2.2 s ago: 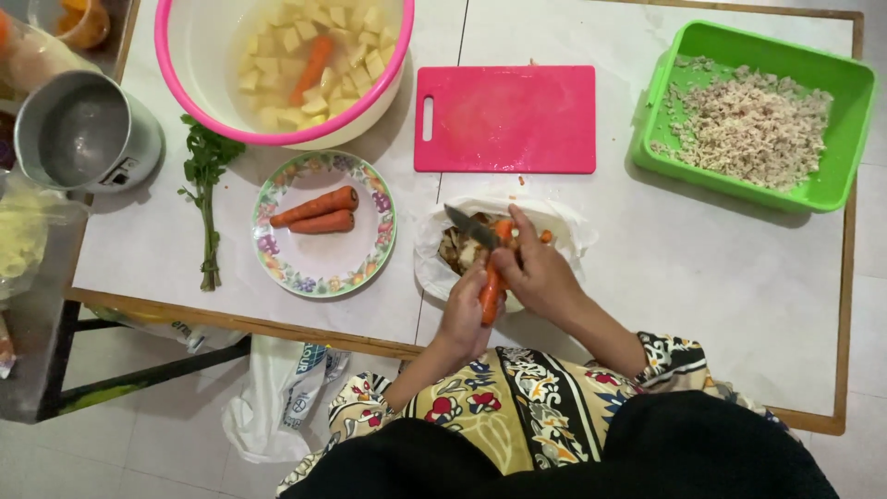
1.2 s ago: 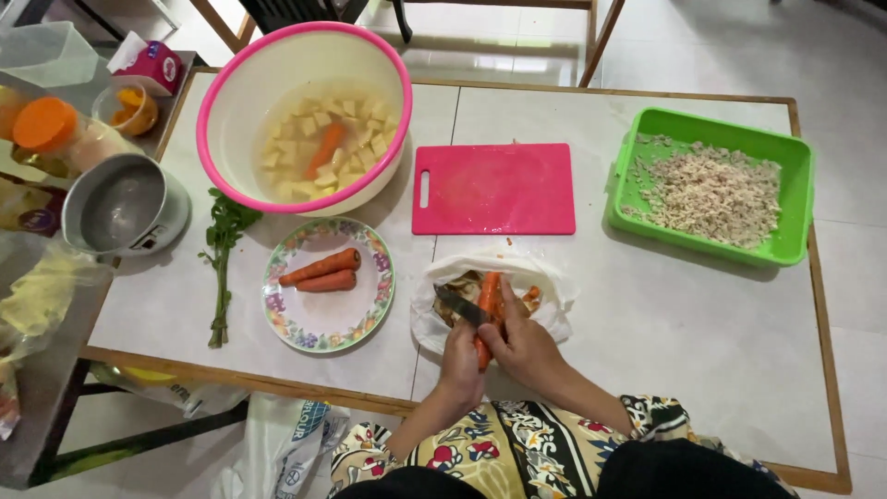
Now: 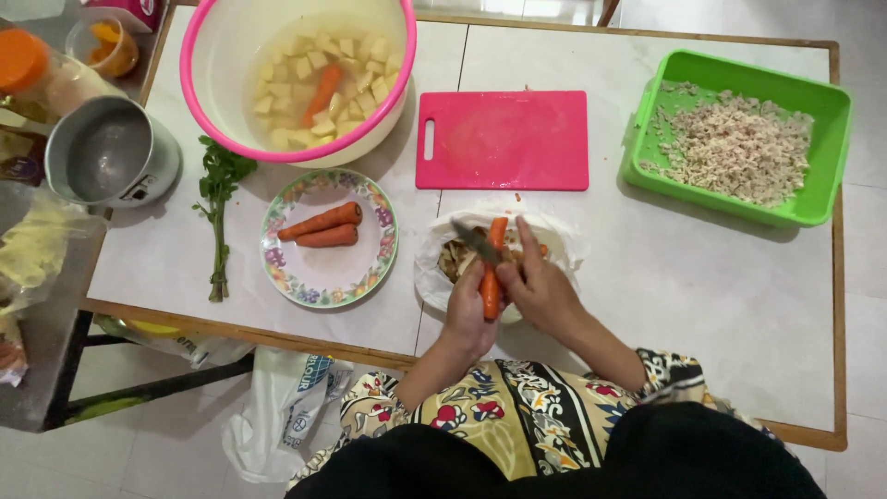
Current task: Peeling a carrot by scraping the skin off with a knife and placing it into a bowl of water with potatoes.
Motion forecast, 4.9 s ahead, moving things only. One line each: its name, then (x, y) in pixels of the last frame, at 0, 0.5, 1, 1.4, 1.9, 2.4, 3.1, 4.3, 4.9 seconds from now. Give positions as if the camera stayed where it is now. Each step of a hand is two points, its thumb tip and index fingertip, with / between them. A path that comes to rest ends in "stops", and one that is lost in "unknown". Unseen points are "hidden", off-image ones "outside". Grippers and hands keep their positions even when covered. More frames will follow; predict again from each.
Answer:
kitchen knife: (489, 252) (490, 246) (472, 307) (471, 298) (483, 244) (505, 225) (483, 262) (476, 278) (491, 237)
long peeled carrot: (493, 269) (497, 291) (474, 260) (480, 266) (493, 291) (500, 298) (493, 290) (484, 281) (490, 297)
left hand: (485, 260)/(501, 239) (486, 277)/(496, 256) (461, 259)/(474, 241) (471, 257)/(484, 231) (483, 276)/(496, 259) (491, 288)/(497, 266) (488, 267)/(496, 284) (482, 275)/(488, 245) (487, 291)/(487, 258)
right hand: (505, 244)/(524, 201) (491, 260)/(500, 230) (480, 320)/(493, 254) (479, 315)/(493, 249) (484, 262)/(498, 214) (507, 232)/(507, 240) (491, 279)/(503, 229) (495, 241)/(504, 204) (486, 249)/(490, 240)

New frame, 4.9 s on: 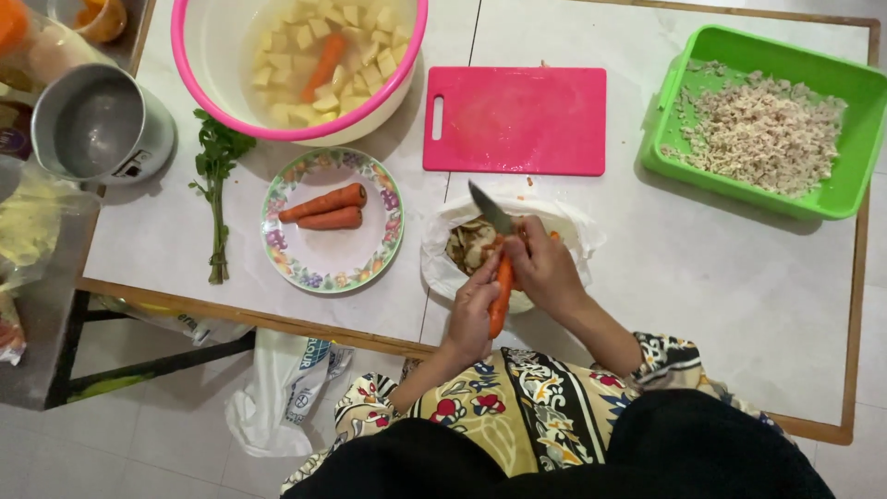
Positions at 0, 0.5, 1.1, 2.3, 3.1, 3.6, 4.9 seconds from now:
kitchen knife: (504, 226) (493, 269) (488, 249) (512, 227) (544, 230) (482, 260) (480, 266)
long peeled carrot: (502, 288) (498, 269) (500, 279) (508, 293) (502, 274) (485, 267) (496, 268)
left hand: (499, 283)/(500, 248) (488, 262)/(497, 240) (489, 263)/(509, 246) (507, 289)/(508, 255) (481, 269)/(491, 257) (465, 265)/(481, 244) (482, 270)/(497, 250)
right hand: (500, 239)/(503, 229) (493, 285)/(510, 227) (490, 264)/(505, 215) (512, 233)/(510, 228) (526, 236)/(535, 249) (491, 277)/(502, 223) (492, 283)/(507, 222)

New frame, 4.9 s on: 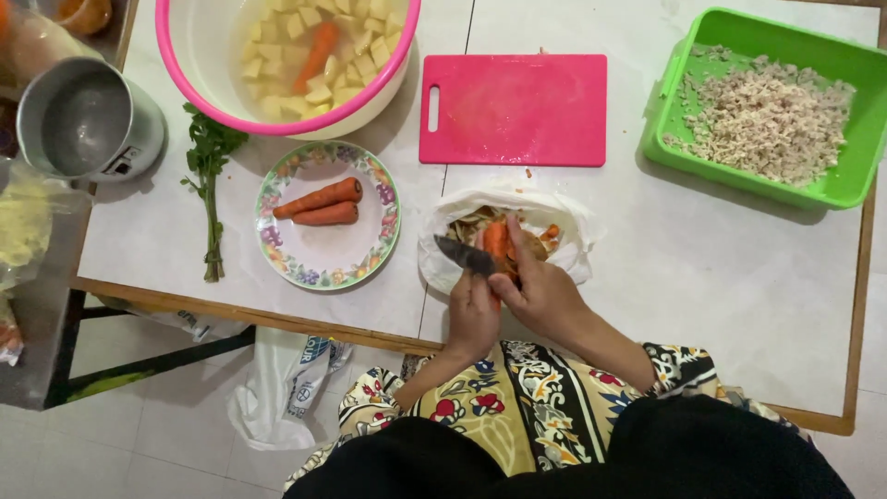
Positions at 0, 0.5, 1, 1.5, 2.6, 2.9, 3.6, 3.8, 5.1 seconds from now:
kitchen knife: (480, 262) (502, 219) (498, 234) (490, 229) (500, 220) (486, 280) (482, 246) (484, 249) (482, 258)
long peeled carrot: (496, 263) (506, 275) (500, 281) (499, 282) (507, 289) (494, 270) stops
left hand: (481, 266)/(497, 245) (494, 281)/(496, 242) (483, 264)/(485, 239) (478, 263)/(486, 240) (494, 274)/(500, 244) (479, 249)/(496, 249) (476, 268)/(501, 257) (476, 260)/(503, 264) (476, 261)/(498, 274)
right hand: (492, 279)/(507, 216) (504, 229)/(502, 225) (504, 249)/(496, 218) (498, 251)/(509, 195) (502, 233)/(504, 237) (501, 296)/(507, 235) (487, 265)/(501, 208) (491, 260)/(496, 210) (491, 273)/(503, 221)

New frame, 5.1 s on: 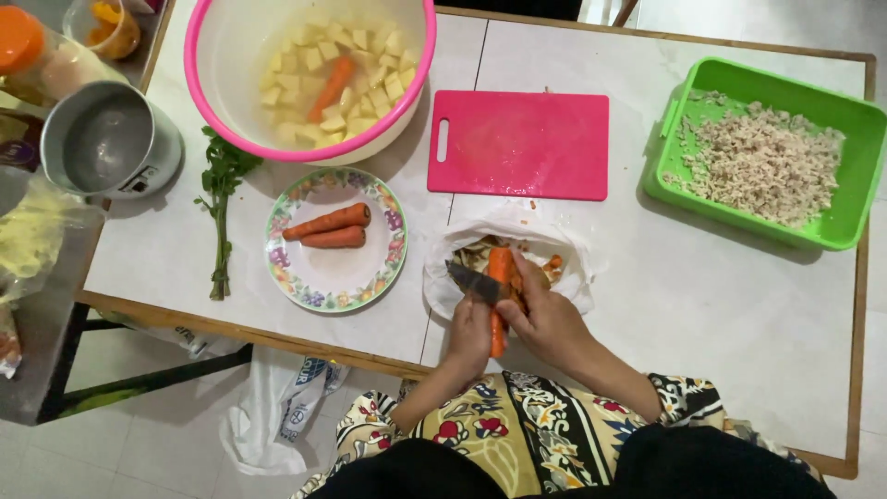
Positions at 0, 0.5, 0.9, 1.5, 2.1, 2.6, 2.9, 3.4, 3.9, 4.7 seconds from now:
kitchen knife: (488, 288) (500, 251) (513, 238) (503, 253) (500, 260) (496, 301) (490, 282) (515, 248) (496, 301) (510, 241)
long peeled carrot: (499, 302) (505, 311) (511, 313) (505, 310) (503, 311) (495, 296) (501, 299) (520, 306) (497, 296) (511, 316)
left hand: (482, 290)/(503, 304) (495, 289)/(505, 271) (496, 298)/(509, 284) (492, 286)/(511, 302) (489, 292)/(502, 286) (483, 277)/(502, 263) (489, 291)/(500, 270) (507, 294)/(515, 274) (489, 275)/(501, 262) (498, 296)/(506, 271)
right hand: (497, 303)/(510, 252) (501, 271)/(503, 254) (514, 247)/(508, 251) (511, 270)/(521, 223) (502, 273)/(502, 257) (505, 315)/(511, 259) (498, 295)/(512, 239) (521, 258)/(517, 256) (509, 316)/(511, 263) (518, 249)/(508, 259)

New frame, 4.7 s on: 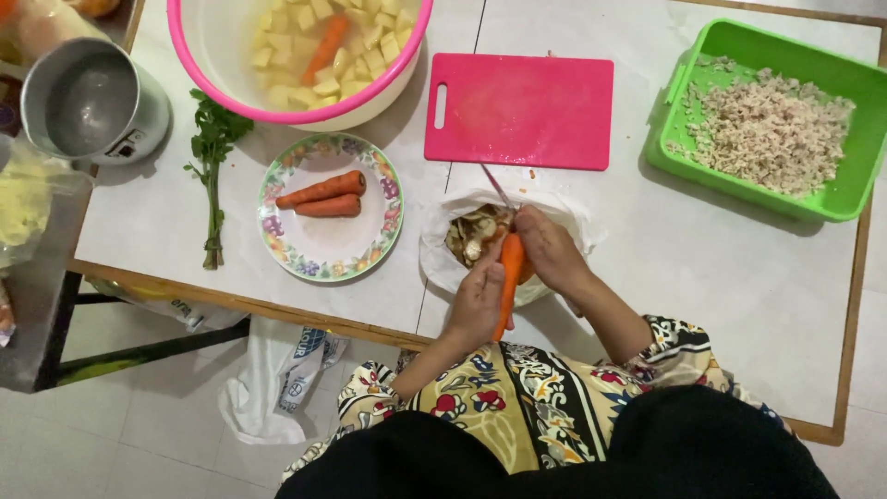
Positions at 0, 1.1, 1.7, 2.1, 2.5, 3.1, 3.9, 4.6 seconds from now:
kitchen knife: (509, 207) (487, 236) (506, 218) (491, 221) (505, 210) (501, 225) (492, 257) (494, 293)
long peeled carrot: (509, 283) (496, 282) (502, 289) (502, 292) (506, 287) (501, 291) (439, 247) (425, 262)
left hand: (495, 262)/(504, 238) (493, 263)/(502, 246) (488, 257)/(510, 266) (490, 261)/(509, 279) (498, 266)/(504, 236) (479, 255)/(500, 247) (462, 229)/(445, 229) (449, 241)/(433, 238)
right hand: (517, 215)/(506, 226) (494, 249)/(494, 225) (505, 247)/(508, 206) (498, 238)/(503, 226) (515, 226)/(502, 231) (499, 247)/(497, 224) (499, 242)/(499, 242) (503, 244)/(517, 232)

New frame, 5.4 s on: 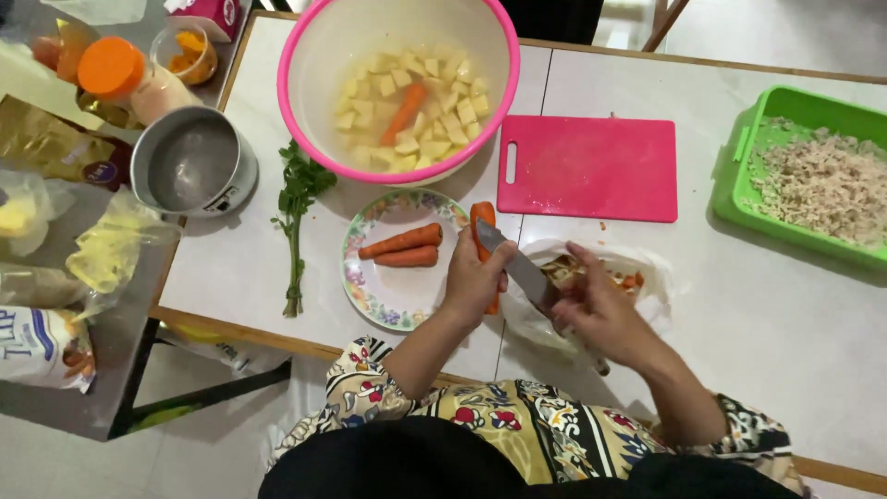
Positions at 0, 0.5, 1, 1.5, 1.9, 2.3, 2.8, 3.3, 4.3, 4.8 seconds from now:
kitchen knife: (541, 291) (652, 185) (661, 191) (678, 212) (666, 229) (658, 246) (629, 273) (643, 323) (616, 320) (603, 317)
long peeled carrot: (488, 256) (485, 114) (515, 143) (453, 119) (431, 124) (428, 143) (431, 144) (440, 145) stops
short unpeeled carrot: (407, 258) (407, 258) (407, 258) (407, 258) (407, 258) (407, 258) (411, 268) (415, 278) (606, 322) (606, 322)
white bowl with pink rim: (399, 83) (398, 74) (415, 86) (422, 100) stops
left hand: (511, 243)/(496, 238) (484, 150)/(479, 122) (506, 167)/(504, 147) (471, 123)/(460, 103) (451, 131)/(447, 106) (445, 129)/(443, 122) (467, 134)/(462, 122) (430, 263)/(433, 256) (610, 330)/(599, 333) (604, 336)/(598, 324)
right hand: (551, 316)/(568, 245) (642, 208)/(649, 202) (642, 202)/(677, 200) (663, 226)/(688, 215) (653, 242)/(667, 235) (643, 259)/(676, 219) (624, 295)/(650, 250) (633, 336)/(653, 291) (627, 333)/(599, 298) (621, 325)/(594, 305)

